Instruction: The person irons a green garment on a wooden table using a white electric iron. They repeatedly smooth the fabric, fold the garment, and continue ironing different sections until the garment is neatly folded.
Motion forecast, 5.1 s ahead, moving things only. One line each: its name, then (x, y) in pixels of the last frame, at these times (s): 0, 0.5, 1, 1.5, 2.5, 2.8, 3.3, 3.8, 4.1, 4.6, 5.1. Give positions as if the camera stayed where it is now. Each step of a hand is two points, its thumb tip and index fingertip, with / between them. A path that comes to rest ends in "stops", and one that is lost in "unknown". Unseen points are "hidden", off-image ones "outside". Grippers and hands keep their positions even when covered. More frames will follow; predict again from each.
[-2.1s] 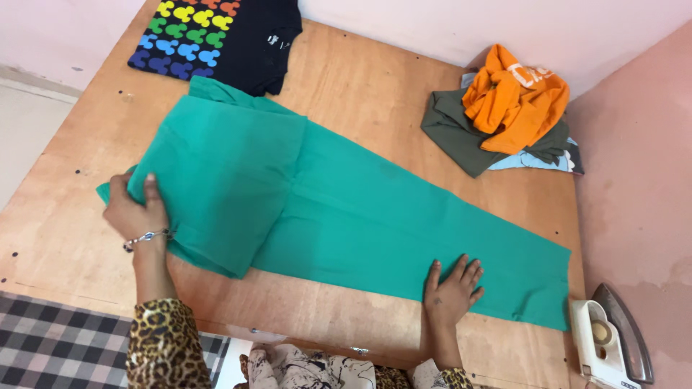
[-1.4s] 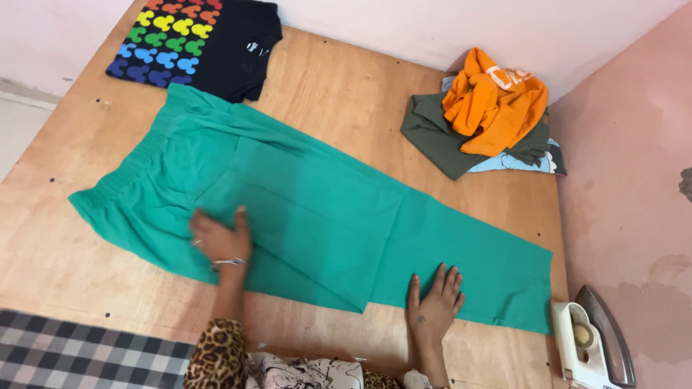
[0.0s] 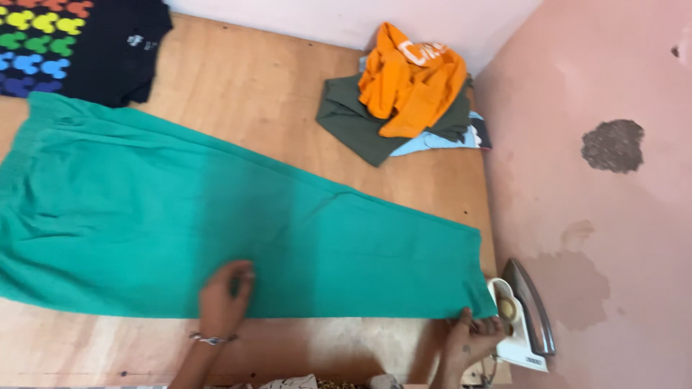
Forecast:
green trousers: (227, 227) (220, 229) (207, 241) (219, 243) (232, 187) (234, 206) (237, 203) (249, 204) (240, 209) (237, 202) (228, 198)
white electric iron: (521, 317) (521, 317) (521, 317) (521, 317) (521, 317) (521, 317) (521, 317) (523, 315) (510, 310) (528, 299) (514, 298)
left hand: (251, 275)/(249, 264) (145, 169)/(155, 147) (102, 138)/(113, 121) (65, 157)/(75, 135) outside/(10, 210) (122, 247)/(125, 228) (458, 282)/(455, 262) (379, 178)/(379, 180) (160, 199)/(141, 200) (312, 254)/(295, 227) (35, 228)/(38, 222)
right hand: (464, 307)/(489, 308) (450, 245)/(455, 227) (453, 242)/(450, 222) (462, 247)/(469, 236) (538, 253)/(522, 236) (513, 324)/(509, 304) (480, 326)/(483, 312) (474, 314)/(506, 299) (464, 305)/(492, 292) (487, 302)/(511, 280) (513, 305)/(516, 293)

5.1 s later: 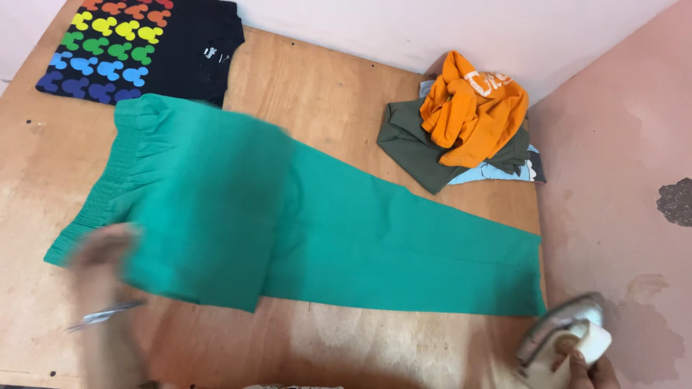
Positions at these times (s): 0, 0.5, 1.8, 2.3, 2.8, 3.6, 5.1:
green trousers: (297, 221) (287, 215) (348, 222) (337, 229) (323, 228) (308, 225) (278, 228)
white electric iron: (564, 338) (398, 251) (514, 247) (523, 279) (441, 280) (475, 281) (323, 213)
left hand: (121, 243)/(124, 237) (352, 263)/(348, 251) (562, 243)/(546, 226) (577, 278)/(562, 255) (483, 272)/(473, 251) (527, 289)/(517, 267) (347, 183)/(322, 175)
right hand: (574, 350)/(575, 336) (424, 244)/(412, 239) (557, 309)/(580, 300) (570, 315)/(577, 304) (560, 312)/(555, 297) (550, 315)/(551, 298) (509, 261)/(535, 253)

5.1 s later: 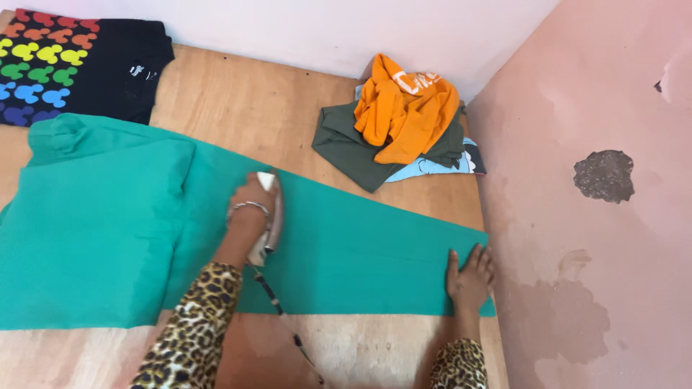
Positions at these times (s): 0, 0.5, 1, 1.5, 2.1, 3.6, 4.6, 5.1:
green trousers: (211, 232) (218, 227) (226, 228) (225, 225) (221, 232) (243, 229) (247, 231) (240, 227)
white electric iron: (263, 216) (336, 224) (435, 226) (445, 268) (389, 297) (394, 292) (426, 281) (315, 268)
left hand: (281, 185)/(258, 178) (356, 222)/(359, 199) (461, 227)/(467, 210) (479, 265)/(475, 253) (404, 298)/(399, 267) (431, 299)/(429, 279) (465, 267)/(451, 249) (336, 246)/(315, 230)
right hand: (453, 253)/(480, 244) (486, 273)/(485, 264) (500, 294)/(488, 272) (494, 283)/(489, 278) (444, 279)/(458, 264) (505, 303)/(510, 303) (497, 301)/(513, 295) (469, 283)/(498, 275)

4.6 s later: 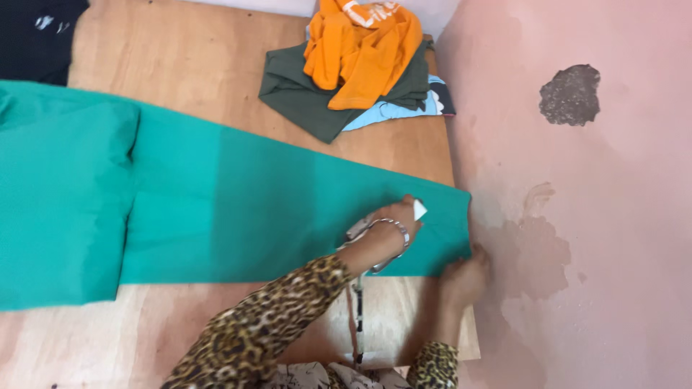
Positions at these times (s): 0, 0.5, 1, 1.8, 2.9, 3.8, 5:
green trousers: (178, 200) (175, 196) (175, 196) (188, 192) (165, 196) (151, 200) (179, 196)
white electric iron: (383, 238) (259, 233) (262, 224) (235, 221) (88, 260) (41, 276) (208, 200)
left hand: (422, 220)/(409, 202) (279, 208)/(258, 193) (287, 200)/(265, 193) (96, 258)/(73, 244) (53, 237)/(42, 214) (33, 207)/(34, 182) (184, 232)/(173, 201)
right hand: (458, 251)/(474, 244) (429, 236)/(460, 225) (361, 217)/(389, 198) (215, 204)/(235, 175) (70, 257)/(91, 238) (22, 264)/(52, 249) (196, 172)/(222, 167)

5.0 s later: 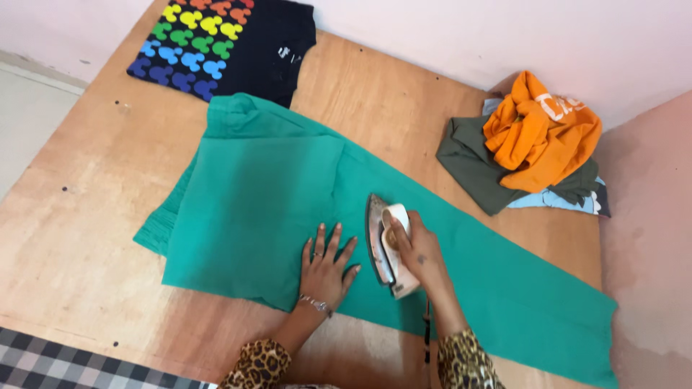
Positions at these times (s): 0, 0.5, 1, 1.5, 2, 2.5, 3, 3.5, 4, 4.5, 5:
white electric iron: (390, 245) (381, 215) (380, 216) (349, 173) (318, 143) (355, 183) (339, 172) (366, 259) (376, 321) (370, 310) (279, 303)
left hand: (357, 267)/(356, 236) (349, 238)/(346, 218) (336, 192)/(320, 167) (321, 200)/(311, 179) (317, 202)/(311, 183) (314, 200)/(315, 184) (310, 202)/(312, 185) (312, 199)/(311, 179) (317, 304)/(296, 268) (262, 254)/(263, 241) (278, 244)/(273, 234)
right hand: (394, 219)/(403, 216) (377, 188)/(381, 190) (373, 195)/(381, 197) (336, 153)/(348, 152) (292, 116)/(302, 119) (337, 161)/(343, 172) (322, 142)/(325, 155) (362, 227)/(360, 243) (363, 308)/(363, 311) (359, 304)/(360, 294) (249, 291)/(267, 287)

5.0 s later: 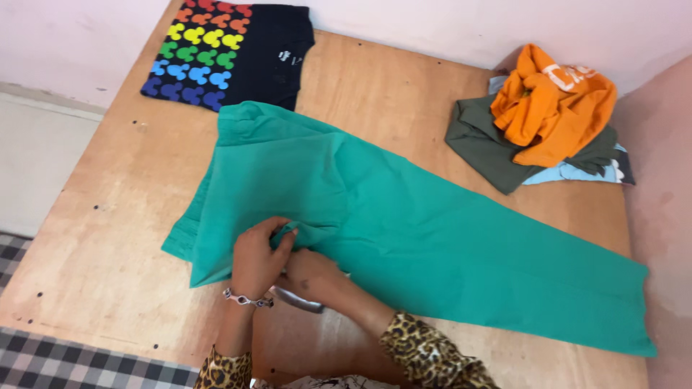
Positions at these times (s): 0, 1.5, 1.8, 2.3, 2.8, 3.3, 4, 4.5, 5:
green trousers: (368, 227) (365, 218) (365, 218) (365, 218) (365, 218) (365, 218) (365, 224) (362, 227) (385, 221)
white electric iron: (301, 290) (562, 288) (572, 312) (633, 341) (608, 381) (622, 369) (626, 373) stops
left hand: (294, 233)/(288, 224) (424, 271)/(408, 236) (467, 292)/(449, 255) (468, 291)/(452, 256) (461, 289)/(444, 254) (274, 256)/(262, 245) (231, 235)/(226, 232) (415, 267)/(406, 246) (310, 208)/(299, 202)
right hand: (271, 280)/(289, 276) (585, 261)/(573, 277) (602, 286)/(587, 298) (665, 329)/(656, 338) (664, 387)/(642, 384) (665, 359)/(659, 360) (420, 254)/(442, 241) (501, 298)/(498, 289) (464, 291)/(462, 288)

